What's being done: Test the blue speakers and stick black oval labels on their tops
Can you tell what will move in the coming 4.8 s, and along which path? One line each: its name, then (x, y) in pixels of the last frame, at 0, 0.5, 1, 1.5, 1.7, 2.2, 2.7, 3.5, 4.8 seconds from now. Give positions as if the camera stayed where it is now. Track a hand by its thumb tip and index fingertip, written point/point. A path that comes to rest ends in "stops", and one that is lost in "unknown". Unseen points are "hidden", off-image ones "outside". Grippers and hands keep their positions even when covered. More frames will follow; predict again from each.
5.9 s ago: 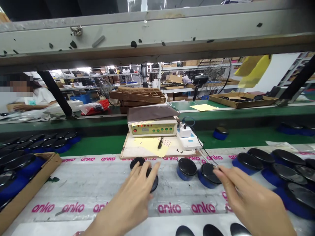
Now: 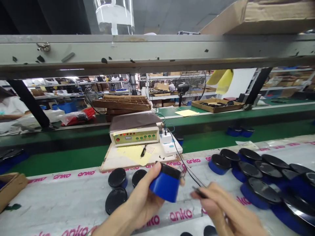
blue speaker with black top: (166, 182) (150, 191) (151, 184) (155, 184) (155, 186) (153, 192) (145, 201) hidden hidden
blue speaker with black top: (180, 140) (180, 140) (180, 140) (180, 140) (180, 140) (180, 140) (172, 155) (155, 186) (159, 197)
black test cable with plug: (199, 193) (185, 193) (172, 194) (176, 189) (177, 194) (172, 202) (179, 196) (192, 184) hidden
left hand: (161, 162)/(173, 170) (150, 175)/(163, 174) (154, 174)/(157, 166) (173, 214)/(165, 174) (163, 202)/(177, 197) (162, 209)/(166, 175) (142, 223)/(161, 209) (151, 175)/(162, 179) (145, 169)/(158, 170)

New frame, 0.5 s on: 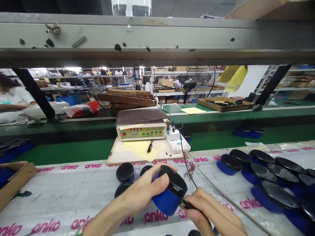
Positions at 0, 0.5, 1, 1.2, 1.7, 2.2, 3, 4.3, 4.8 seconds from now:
blue speaker with black top: (169, 190) (169, 183) (175, 184) (175, 186) (171, 192) (155, 197) hidden hidden (143, 194)
blue speaker with black top: (187, 137) (187, 137) (187, 137) (187, 137) (187, 137) (182, 152) (170, 184) (175, 196) (178, 208)
black test cable with plug: (204, 195) (189, 194) (192, 189) (194, 195) (188, 202) (197, 196) (214, 186) hidden hidden
left hand: (168, 174)/(177, 172) (172, 173)/(171, 163) (193, 216)/(185, 174) (182, 203)/(203, 200) (178, 208)/(185, 175) (153, 219)/(172, 206) (169, 174)/(177, 178) (164, 167)/(172, 168) (165, 171)/(178, 175)

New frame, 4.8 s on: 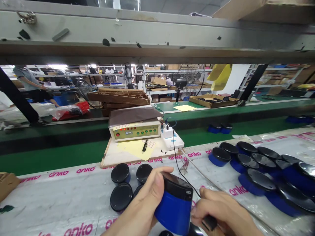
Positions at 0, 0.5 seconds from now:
left hand: (161, 169)/(173, 171) (169, 185)/(170, 169)

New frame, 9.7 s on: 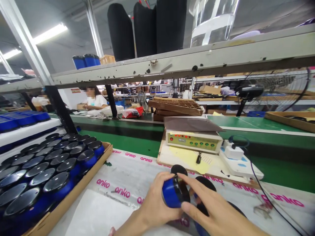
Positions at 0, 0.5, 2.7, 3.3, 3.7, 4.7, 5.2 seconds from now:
blue speaker with black top: (175, 192) (179, 202) (154, 177) (154, 177) (154, 177) (171, 188) (171, 192)
blue speaker with black top: (179, 170) (179, 170) (183, 181) (179, 185) (179, 185) (186, 180) (183, 180)
blue speaker with black top: (205, 185) (205, 185) (205, 185) (210, 187) (215, 189) hidden (224, 184)
blue speaker with black top: (202, 220) (202, 220) (202, 220) (202, 220) (212, 224) (223, 202) (222, 203)
left hand: (180, 211)/(174, 177) (177, 215)/(182, 187) unknown
right hand: (187, 202)/(180, 175) (180, 196)/(175, 186) (180, 181)/(177, 179) (212, 192)/(203, 170) outside/(200, 197) (224, 225)/(215, 188) unknown

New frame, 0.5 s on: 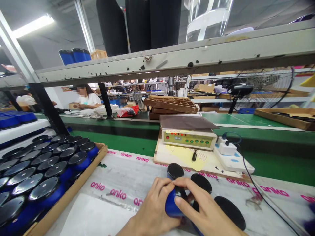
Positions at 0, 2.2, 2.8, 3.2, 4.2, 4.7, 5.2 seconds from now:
blue speaker with black top: (175, 202) (150, 176) (150, 176) (150, 176) (167, 187) (167, 191) (167, 191)
blue speaker with black top: (175, 172) (179, 180) (175, 184) (175, 184) (182, 178) (179, 178) (179, 178)
blue speaker with black top: (201, 183) (201, 183) (205, 184) (210, 186) hidden (218, 180) (218, 180)
blue speaker with black top: (198, 216) (198, 216) (198, 216) (208, 221) (217, 198) stops
right hand: (176, 196)/(172, 186) (176, 179)/(173, 178) (208, 189)/(199, 168) outside/(195, 194) (218, 220)/(209, 185) unknown

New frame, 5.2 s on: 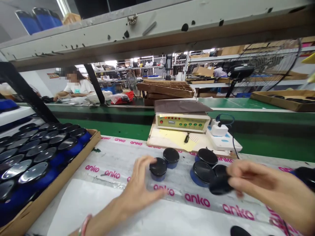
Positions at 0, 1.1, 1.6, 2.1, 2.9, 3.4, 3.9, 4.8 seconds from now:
blue speaker with black top: (158, 169) (157, 176) (157, 176) (157, 176) (157, 170) (155, 166) stops
blue speaker with black top: (171, 157) (171, 157) (171, 157) (171, 157) (171, 157) (171, 157) (199, 221) (193, 223)
black oval label: hidden (158, 174) (158, 174) (158, 174) (156, 166) (154, 161) (156, 164) (156, 164)
black oval label: (241, 232) (241, 232) (241, 232) (241, 232) outside outside (228, 228) (197, 222)
left hand: (166, 195)/(159, 164) (165, 189)/(160, 162) (164, 188)/(160, 162) (162, 186)/(158, 160) (158, 178)/(166, 166) (155, 169)/(162, 160) outside/(206, 200) outside/(200, 202)

